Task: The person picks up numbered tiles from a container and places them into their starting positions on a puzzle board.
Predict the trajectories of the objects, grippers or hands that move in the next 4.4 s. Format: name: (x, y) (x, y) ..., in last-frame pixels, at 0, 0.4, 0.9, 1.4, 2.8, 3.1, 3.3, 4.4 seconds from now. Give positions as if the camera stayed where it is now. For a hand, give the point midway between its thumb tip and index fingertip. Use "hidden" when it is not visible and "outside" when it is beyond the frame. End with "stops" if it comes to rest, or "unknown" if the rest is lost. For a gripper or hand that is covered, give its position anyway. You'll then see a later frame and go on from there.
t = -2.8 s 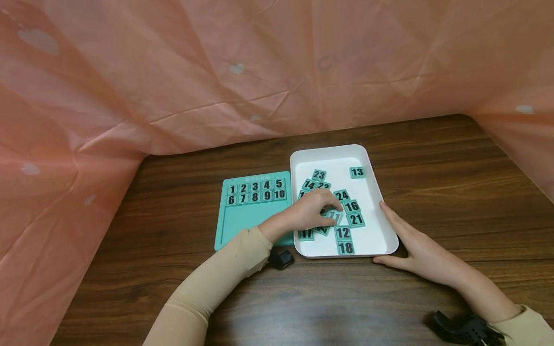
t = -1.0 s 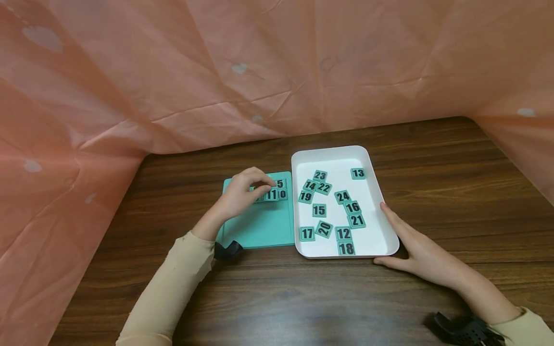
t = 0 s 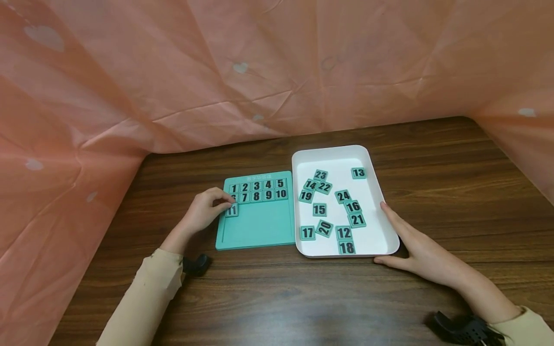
left hand: (238, 204) (238, 205) (239, 204) (244, 201) (349, 231) (348, 232) (348, 232) (345, 221)

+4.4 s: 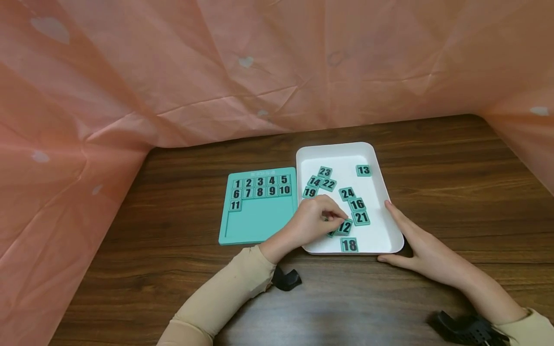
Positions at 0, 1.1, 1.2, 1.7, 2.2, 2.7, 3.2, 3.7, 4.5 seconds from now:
teal number 12 tile: (345, 227) (250, 204) stops
left hand: (350, 219) (254, 196) (252, 196) (250, 197) (250, 197) (250, 198) (251, 199) (256, 194) unknown

